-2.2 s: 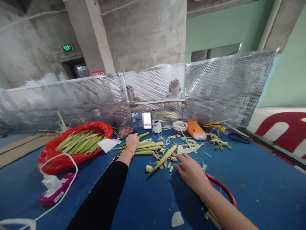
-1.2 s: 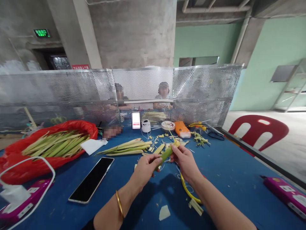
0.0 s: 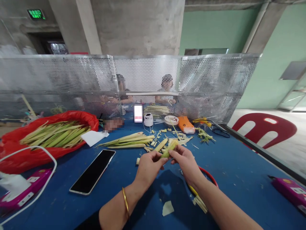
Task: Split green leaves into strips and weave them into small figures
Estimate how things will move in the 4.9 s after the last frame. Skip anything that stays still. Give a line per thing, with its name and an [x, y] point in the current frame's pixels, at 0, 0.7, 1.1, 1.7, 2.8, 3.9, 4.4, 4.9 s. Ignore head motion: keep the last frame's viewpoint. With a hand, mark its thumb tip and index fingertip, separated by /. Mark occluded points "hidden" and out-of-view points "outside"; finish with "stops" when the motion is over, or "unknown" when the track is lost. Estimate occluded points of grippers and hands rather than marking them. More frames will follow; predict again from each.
green leaf shoot: [168, 151] [168, 153] [165, 155] [160, 149] [161, 153] [163, 156] [160, 152] [163, 159]
scissors with yellow and red handles: [198, 178] [198, 178] [198, 178] [192, 172] [194, 175] [190, 176] [192, 172] [193, 174]
left hand: [167, 158]/[166, 161] [164, 157]/[165, 158] [158, 156]/[160, 157] [157, 153]/[155, 160] [161, 156]/[162, 161] [162, 159]/[163, 165] [159, 155]/[156, 157] [162, 156]/[159, 163]
right hand: [167, 150]/[168, 152] [166, 152]/[165, 150] [165, 155]/[165, 152] [205, 183]/[193, 170] [183, 176]/[179, 163] [176, 173]/[180, 174] [185, 163]/[187, 162] [164, 155]/[163, 155]

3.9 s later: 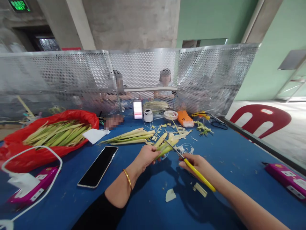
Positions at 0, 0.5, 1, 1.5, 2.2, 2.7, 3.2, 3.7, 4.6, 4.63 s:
green leaf shoot: [164, 149] [160, 145] [164, 152] [170, 132] [160, 143] [161, 143] [165, 149] [171, 159] [166, 166] [166, 166]
scissors with yellow and red handles: [189, 165] [192, 161] [202, 161] stops
left hand: [163, 152]/[164, 157] [160, 149]/[157, 151] [163, 149]/[160, 156] [147, 133]/[141, 132] [168, 156]/[168, 152] [163, 155]/[163, 146] [164, 144]/[168, 144] [169, 139]/[164, 139] [170, 145]/[168, 146] [170, 145]/[168, 147]
right hand: [176, 164]/[180, 165] [185, 155]/[186, 153] [165, 148]/[164, 148] [176, 135]/[175, 139] [167, 145]/[169, 155] [190, 134]/[190, 131] [168, 150]/[167, 152] [172, 142]/[169, 135] [167, 147]/[170, 145] [167, 147]/[170, 145]

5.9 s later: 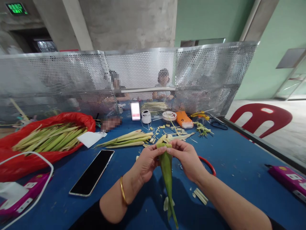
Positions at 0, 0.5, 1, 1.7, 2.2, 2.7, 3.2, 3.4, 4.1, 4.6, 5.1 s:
green leaf shoot: [166, 174] [163, 173] [165, 172] [164, 166] [157, 162] [153, 157] [167, 165] [168, 168] [168, 176] stops
green leaf strip: hidden hidden hidden hidden [169, 150] [174, 162] [170, 192] stops
left hand: [169, 148]/[169, 147] [167, 146]/[167, 147] [165, 144]/[164, 147] [163, 142]/[164, 146] [162, 140]/[160, 144] [158, 138]/[157, 140] [175, 153]/[173, 152] [169, 148]/[173, 149] [169, 148]/[166, 151] stops
right hand: [165, 149]/[169, 149] [163, 152]/[167, 152] [163, 154]/[168, 154] [162, 155]/[161, 151] [162, 154]/[163, 153] [167, 155]/[168, 148] [169, 144]/[170, 145] [168, 148]/[170, 146] [166, 154]/[169, 153] stops

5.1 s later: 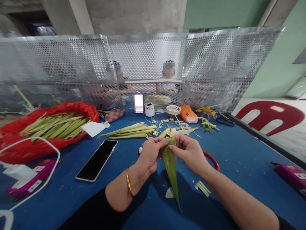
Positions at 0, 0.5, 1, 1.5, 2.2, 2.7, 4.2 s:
green leaf shoot: [171, 167] [168, 167] [167, 166] [165, 167] [164, 167] [166, 155] [163, 152]
green leaf strip: hidden hidden hidden hidden hidden [172, 138] [177, 142]
left hand: [171, 140]/[169, 144] [170, 138]/[166, 142] [167, 137]/[164, 140] [166, 136]/[163, 140] [164, 134]/[161, 138] [174, 140]/[171, 140] [169, 137]/[166, 140]
right hand: [169, 146]/[172, 146] [167, 148]/[169, 145] [165, 153]/[167, 149] [164, 155]/[165, 149] [162, 157]/[164, 151] [167, 148]/[169, 144] [164, 153]/[167, 145]

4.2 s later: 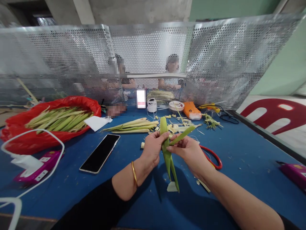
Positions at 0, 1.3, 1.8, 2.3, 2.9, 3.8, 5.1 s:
green leaf shoot: [165, 147] [161, 139] [156, 136] [164, 144] [178, 156] [179, 168] [172, 160]
green leaf strip: [181, 137] [167, 136] [175, 131] [166, 146] [169, 164] stops
left hand: [172, 132]/[169, 135] [163, 128]/[162, 133] [158, 127]/[157, 132] unknown
right hand: [167, 148]/[170, 140] [162, 153]/[166, 151] [166, 153]/[170, 152] [174, 162]/[170, 152] [176, 136]/[179, 135] [173, 141]/[177, 140] [171, 142]/[176, 142]

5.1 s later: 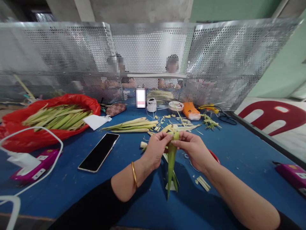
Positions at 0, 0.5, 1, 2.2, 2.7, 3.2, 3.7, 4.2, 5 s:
green leaf shoot: [172, 160] [170, 161] [168, 156] [169, 145] [173, 138] [173, 139] [177, 141] [173, 133] [176, 138]
left hand: [175, 134]/[172, 139] [172, 133]/[168, 138] [169, 130]/[167, 136] [170, 133]/[169, 135] [175, 137]/[170, 137] [171, 136]/[167, 136] [167, 134]/[163, 134] [172, 138]/[168, 137] [178, 144]/[177, 141]
right hand: [171, 142]/[175, 142] [168, 145]/[171, 143] [166, 147]/[168, 144] [166, 147]/[168, 142] [170, 143]/[172, 139] [168, 145]/[170, 141] [176, 153]/[176, 150] [173, 144]/[170, 140] [181, 134]/[180, 138]

